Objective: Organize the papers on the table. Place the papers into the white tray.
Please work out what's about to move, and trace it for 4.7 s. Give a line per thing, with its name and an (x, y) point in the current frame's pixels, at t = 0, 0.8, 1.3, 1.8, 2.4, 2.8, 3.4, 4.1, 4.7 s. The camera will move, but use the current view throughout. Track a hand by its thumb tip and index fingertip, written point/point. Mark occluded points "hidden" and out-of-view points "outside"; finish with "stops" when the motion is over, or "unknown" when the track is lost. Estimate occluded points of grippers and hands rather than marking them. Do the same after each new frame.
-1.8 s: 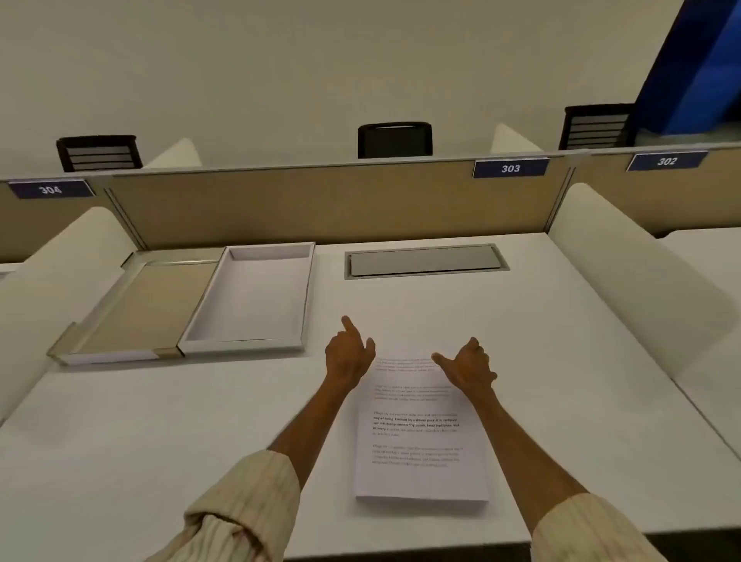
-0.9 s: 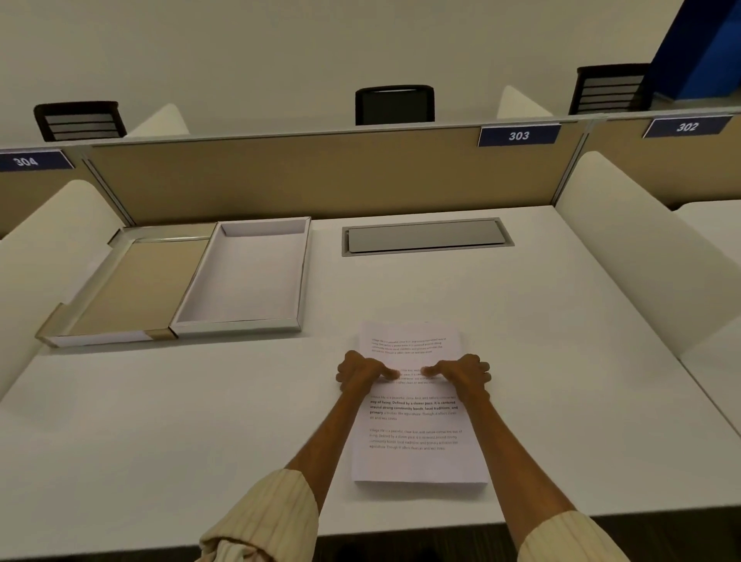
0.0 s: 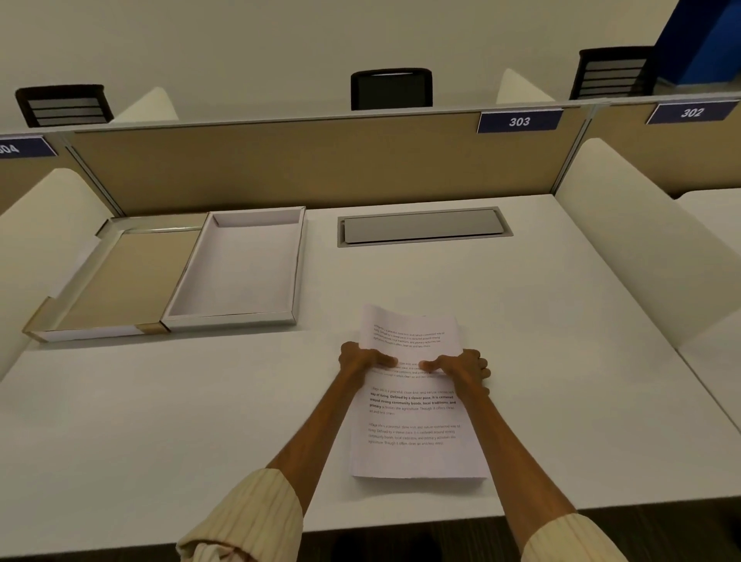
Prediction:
stack of printed white papers: (415, 393) (403, 325) (398, 319) (402, 320) (399, 326) (397, 323) (385, 342) (270, 283) (237, 251)
left hand: (399, 367)/(376, 355) (381, 310)/(363, 285) (359, 257)/(354, 256) (370, 274)/(354, 262) (376, 322)/(358, 299) (379, 313)/(352, 304) (364, 312)/(345, 326) (240, 277)/(233, 277) (214, 249)/(208, 253)
right hand: (424, 367)/(464, 362) (431, 296)/(446, 277) (474, 265)/(461, 262) (466, 273)/(463, 260) (416, 330)/(428, 311) (411, 310)/(427, 306) (406, 322)/(408, 320) (301, 269)/(308, 269) (262, 242)/(277, 242)

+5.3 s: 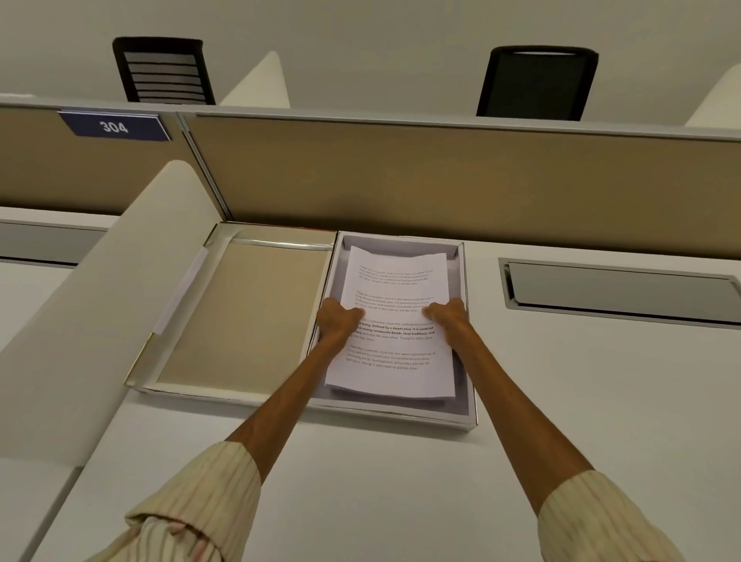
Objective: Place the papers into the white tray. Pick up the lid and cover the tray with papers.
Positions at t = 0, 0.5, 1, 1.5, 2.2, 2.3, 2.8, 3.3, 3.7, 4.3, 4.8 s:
stack of printed white papers: (394, 321) (393, 323) (393, 324) (388, 339) stops
gold-edged box lid: (241, 313) (241, 313) (241, 313) (241, 313) (246, 313) (247, 316) (243, 311) (235, 289) (264, 269) (321, 256) (367, 281)
left hand: (362, 311)/(346, 309) (353, 317)/(354, 318) (351, 321)/(352, 322) (322, 312)/(315, 299) (233, 395)/(249, 386) (236, 401)/(252, 395) (205, 387)/(195, 363) (182, 343)/(108, 340) (238, 332)/(164, 305) (321, 356)/(280, 309) (318, 332)/(303, 354)
right hand: (426, 310)/(433, 309) (435, 305)/(439, 307) (435, 315)/(444, 315) (406, 305)/(421, 286) (270, 417)/(277, 364) (269, 429)/(272, 388) (272, 399)/(266, 399) (270, 397)/(268, 393) (259, 303)/(270, 282) (264, 271)/(327, 226) (410, 296)/(428, 285)

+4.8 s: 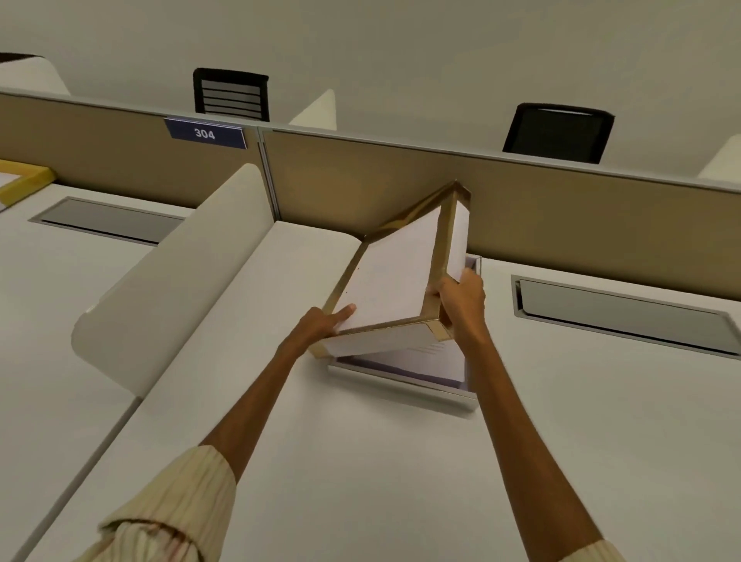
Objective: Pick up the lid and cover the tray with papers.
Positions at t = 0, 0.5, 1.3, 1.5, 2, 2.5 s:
gold-edged box lid: (396, 276) (416, 306) (417, 318) (413, 322) (412, 332) (413, 332)
left hand: (354, 307)/(336, 328) (378, 322)/(343, 314) (372, 316)/(339, 295) (373, 285)/(352, 268) (361, 264)/(351, 277) (366, 267)/(357, 272)
right hand: (436, 279)/(451, 275) (479, 335)/(471, 338) (474, 319)/(488, 315) (475, 293)/(478, 294) (483, 282)/(483, 292) (485, 284)/(483, 292)

